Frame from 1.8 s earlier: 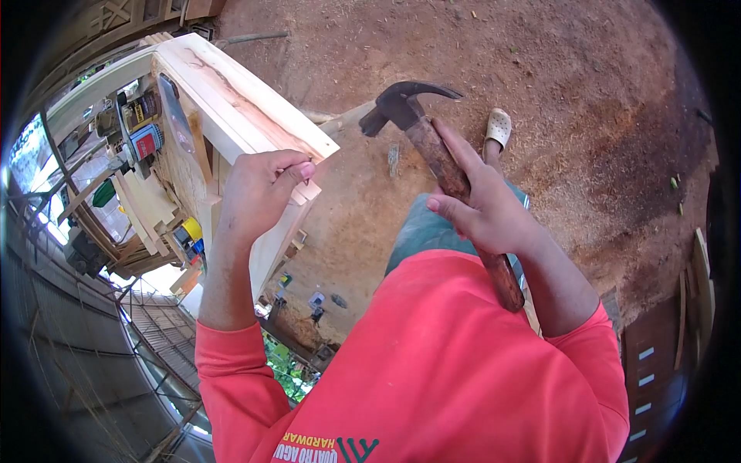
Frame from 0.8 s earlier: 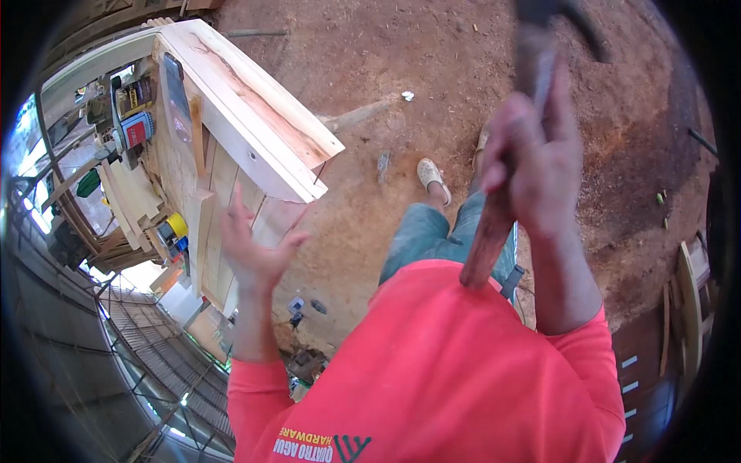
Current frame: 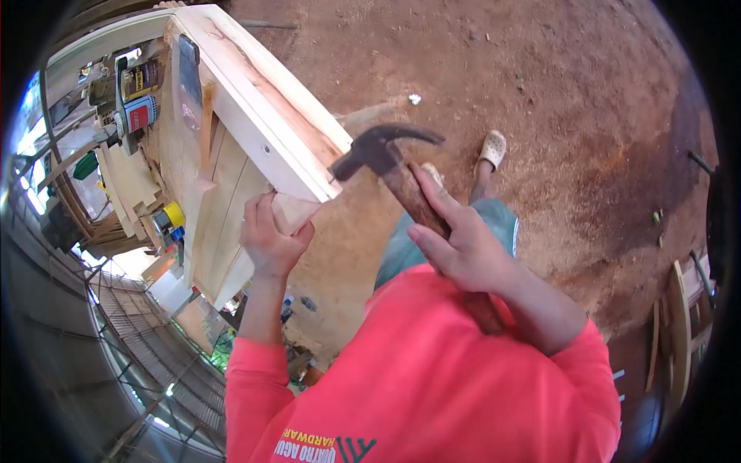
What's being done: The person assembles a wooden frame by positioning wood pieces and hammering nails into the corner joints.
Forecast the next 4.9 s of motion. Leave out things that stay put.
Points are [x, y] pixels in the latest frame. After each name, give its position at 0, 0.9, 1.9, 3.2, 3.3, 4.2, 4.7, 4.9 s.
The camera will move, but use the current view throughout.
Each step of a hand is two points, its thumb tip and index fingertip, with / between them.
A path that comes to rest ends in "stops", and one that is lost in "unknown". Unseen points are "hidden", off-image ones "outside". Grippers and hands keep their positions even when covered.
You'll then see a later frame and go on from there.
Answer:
claw hammer with wooden handle: [425, 208] [517, 157] [442, 170] [252, 322] [249, 334] [215, 325] [191, 314] [194, 306]
left hand: [299, 218]/[274, 193] [299, 218]/[274, 192] [299, 218]/[274, 192] [260, 355]/[241, 326] [250, 357]/[241, 334] [225, 331]/[226, 328] [220, 315]/[221, 312] [219, 306]/[219, 304]
right hand: [498, 155]/[499, 122] [467, 177]/[486, 128] [424, 212]/[439, 141] [276, 336]/[268, 332] [266, 344]/[260, 341] [222, 330]/[222, 329] [197, 316]/[193, 311] [198, 308]/[196, 304]

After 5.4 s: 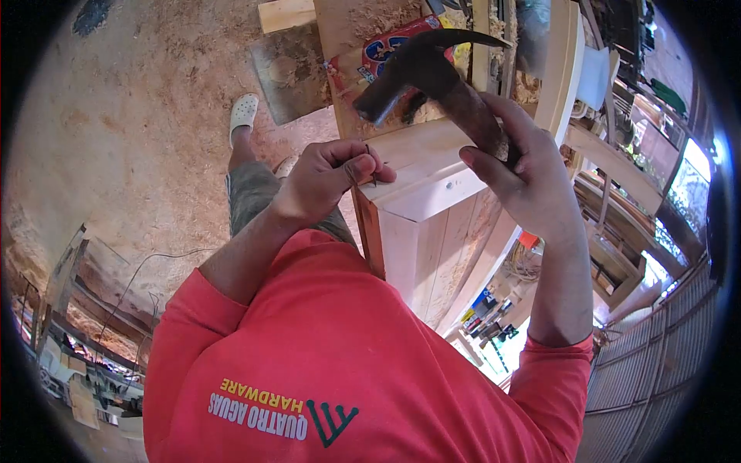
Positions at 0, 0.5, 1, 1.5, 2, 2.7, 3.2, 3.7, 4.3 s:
claw hammer with wooden handle: [477, 122] [486, 44] [469, 66] [525, 32] [451, 121] [462, 121] [481, 58] [475, 82] [504, 53]
small metal nail: [370, 163] [371, 163] [374, 165] [374, 179] stops
left hand: [373, 159]/[379, 171] [375, 164]/[377, 174] [378, 175]/[378, 182] [371, 201]/[367, 177] [385, 231]/[370, 220] [386, 229]/[364, 212] [387, 230]/[362, 213] [384, 230]/[365, 207] [384, 225]/[362, 208]
right hand: [470, 152]/[476, 102] [477, 87]/[478, 19] [501, 88]/[478, 29] [527, 80]/[514, 15] [500, 104]/[492, 53] [505, 124]/[484, 79] [505, 102]/[478, 49] [491, 120]/[463, 61] [493, 114]/[466, 51]

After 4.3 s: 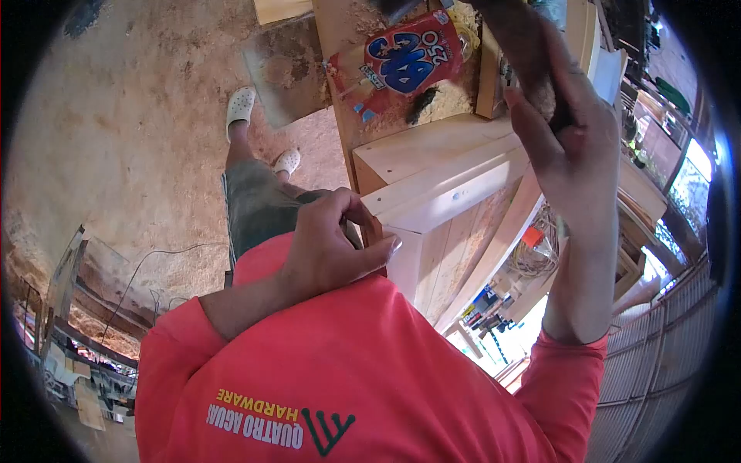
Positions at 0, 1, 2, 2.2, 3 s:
claw hammer with wooden handle: [530, 64] [545, 204] [468, 318] [463, 309] [492, 344]
left hand: [389, 238]/[365, 219] [396, 243]/[379, 202] [502, 294]/[499, 286] [611, 220]/[608, 216] [107, 105]/[115, 103]
right hand: [511, 127]/[486, 57] [520, 233]/[546, 193] [447, 307]/[459, 300] [443, 302]/[455, 293] [476, 278]/[478, 272]

